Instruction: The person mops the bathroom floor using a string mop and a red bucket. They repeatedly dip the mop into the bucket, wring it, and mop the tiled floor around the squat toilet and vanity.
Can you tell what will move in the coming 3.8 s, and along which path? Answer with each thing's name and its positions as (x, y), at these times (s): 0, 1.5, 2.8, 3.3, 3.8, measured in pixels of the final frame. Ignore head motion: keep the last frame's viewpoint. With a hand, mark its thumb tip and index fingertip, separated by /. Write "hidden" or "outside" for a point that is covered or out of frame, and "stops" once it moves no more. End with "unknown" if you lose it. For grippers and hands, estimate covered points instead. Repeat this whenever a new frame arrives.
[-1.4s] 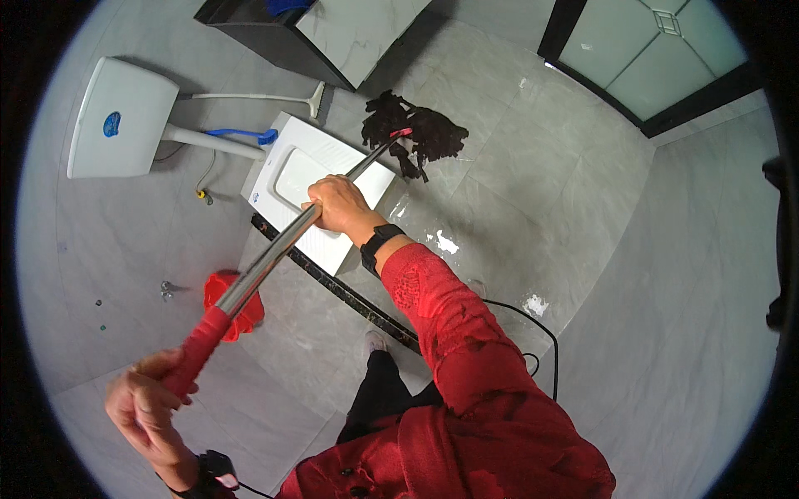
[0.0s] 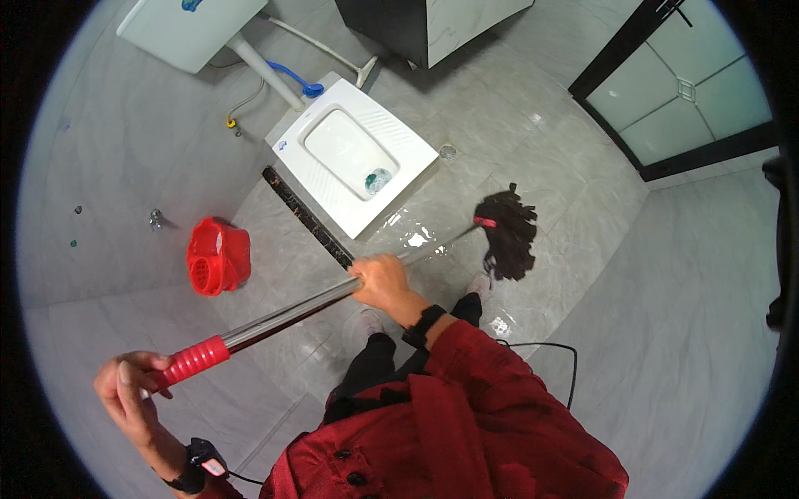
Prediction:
string mop with metal handle: (409, 256) (232, 369) (166, 424) (154, 377) (120, 340)
left hand: (122, 360)/(152, 387) (142, 491)/(129, 488) unknown
right hand: (357, 283)/(357, 276) (262, 345)/(272, 344) (196, 387)/(209, 393) (145, 405)/(142, 405) (149, 317)/(153, 316)

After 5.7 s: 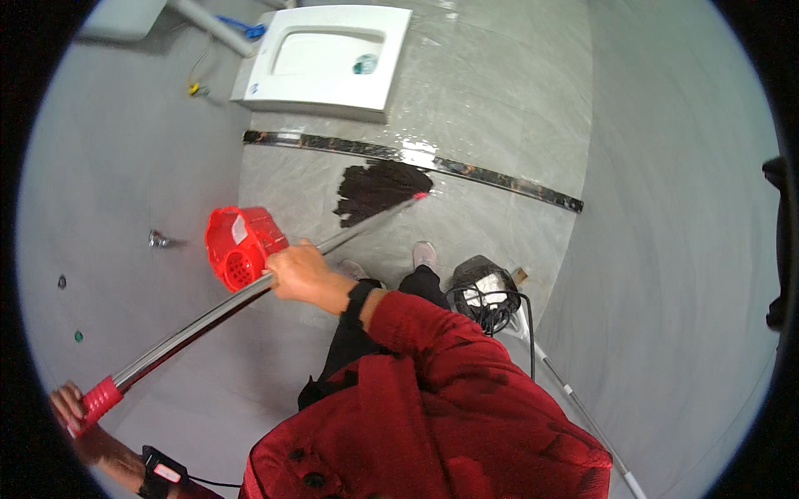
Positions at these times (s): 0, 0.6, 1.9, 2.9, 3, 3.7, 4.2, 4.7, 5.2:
string mop with metal handle: (258, 287) (504, 238) (362, 312) (201, 319) (176, 315) (143, 314) (205, 372) (191, 374) (223, 380)
right hand: (280, 279)/(281, 274) (496, 242)/(503, 240) (280, 298)/(296, 299) (246, 281)/(256, 282) (209, 283)/(218, 282) (173, 282)/(184, 275) (246, 342)/(249, 334) (237, 342)/(237, 335) (258, 360)/(256, 352)

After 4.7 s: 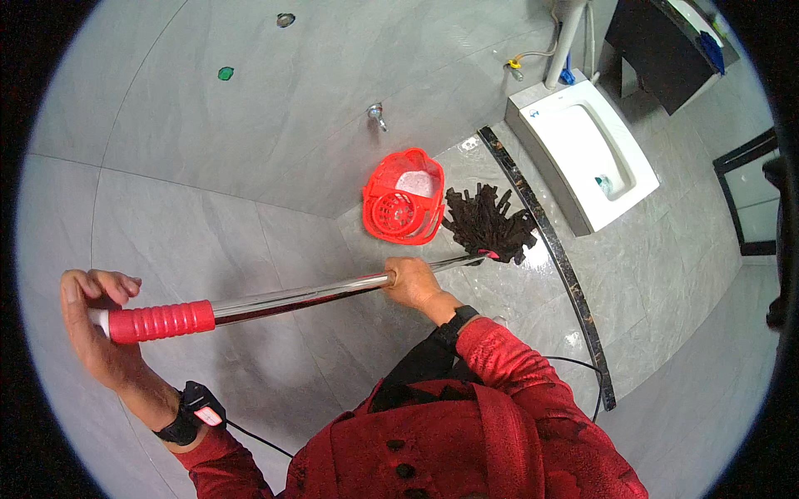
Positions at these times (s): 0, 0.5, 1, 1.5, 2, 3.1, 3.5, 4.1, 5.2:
string mop with metal handle: (372, 282) (350, 299) (398, 327) (437, 337) (451, 348) (446, 348) (444, 349) (444, 354) (377, 293)
red mop bucket with wringer: (403, 198) (403, 198) (403, 198) (403, 198) (403, 198) (405, 205) (402, 198) (456, 211) (508, 233)
left hand: (72, 284)/(92, 293) (192, 344)/(164, 323) (327, 396)/(315, 389) (411, 395)/(400, 394) (448, 376)/(447, 378) (435, 390)/(435, 391) (436, 391)/(435, 390) (433, 417)/(428, 409) (376, 338)/(366, 327)
right hand: (387, 280)/(392, 275) (371, 305)/(375, 297) (418, 306)/(423, 292) (451, 252)/(460, 253) (441, 230)/(451, 225) (435, 224)/(440, 229) (427, 214)/(426, 212) (495, 222)/(493, 219) (550, 257)/(543, 262)

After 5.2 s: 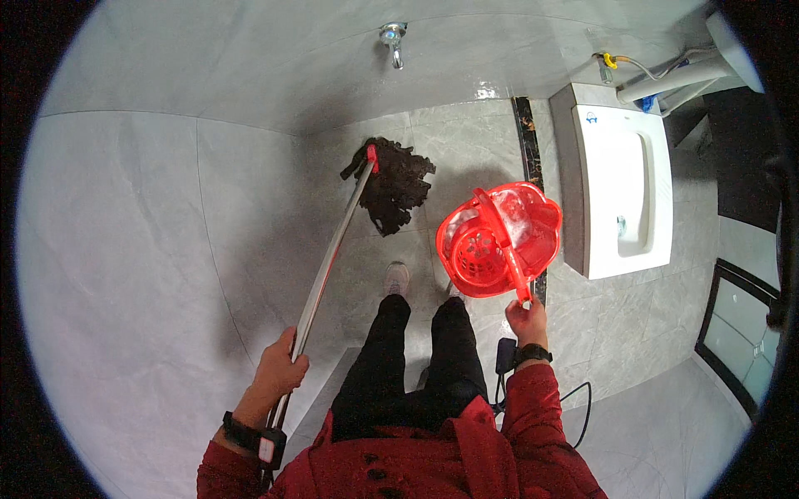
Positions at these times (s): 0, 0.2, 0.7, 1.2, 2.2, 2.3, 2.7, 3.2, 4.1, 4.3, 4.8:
string mop with metal handle: (317, 293) (316, 300) (312, 317) (354, 290) (308, 307) (298, 312) (303, 312) (322, 303) (375, 331) (356, 334) (274, 320)
left hand: (304, 359)/(295, 333) (306, 380)/(295, 347) (293, 498)/(280, 472) (305, 496)/(293, 474) (265, 478)/(260, 467) (263, 482)/(257, 471) (269, 478)/(263, 468) (268, 467)/(262, 457) (315, 437)/(306, 423) (298, 440)/(289, 429) (255, 490)/(246, 483)
right hand: (534, 293)/(524, 295) (533, 290)/(545, 293) (311, 392)/(294, 385) (334, 354)/(329, 347) (296, 351)/(297, 346) (288, 359)/(290, 354) (288, 358)/(291, 355) (302, 348)/(304, 346) (383, 307)/(382, 300) (365, 316)/(365, 306) (271, 362)/(273, 356)

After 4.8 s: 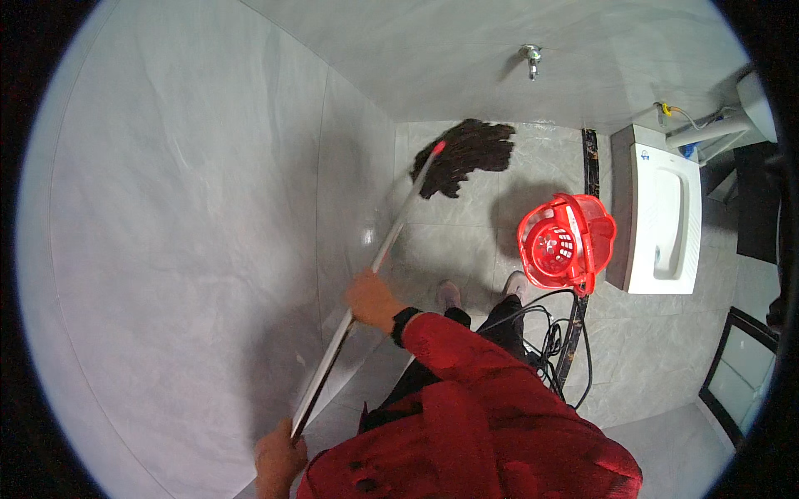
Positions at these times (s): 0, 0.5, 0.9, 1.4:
string mop with metal handle: (381, 258) (374, 267) (314, 257) (312, 190)
left hand: (300, 441)/(290, 433) (208, 443)/(199, 420) (113, 292)/(119, 262) (220, 232)/(232, 196)
right hand: (354, 305)/(358, 300) (328, 307)/(328, 300) (369, 266)/(368, 233) (530, 340)/(536, 325)

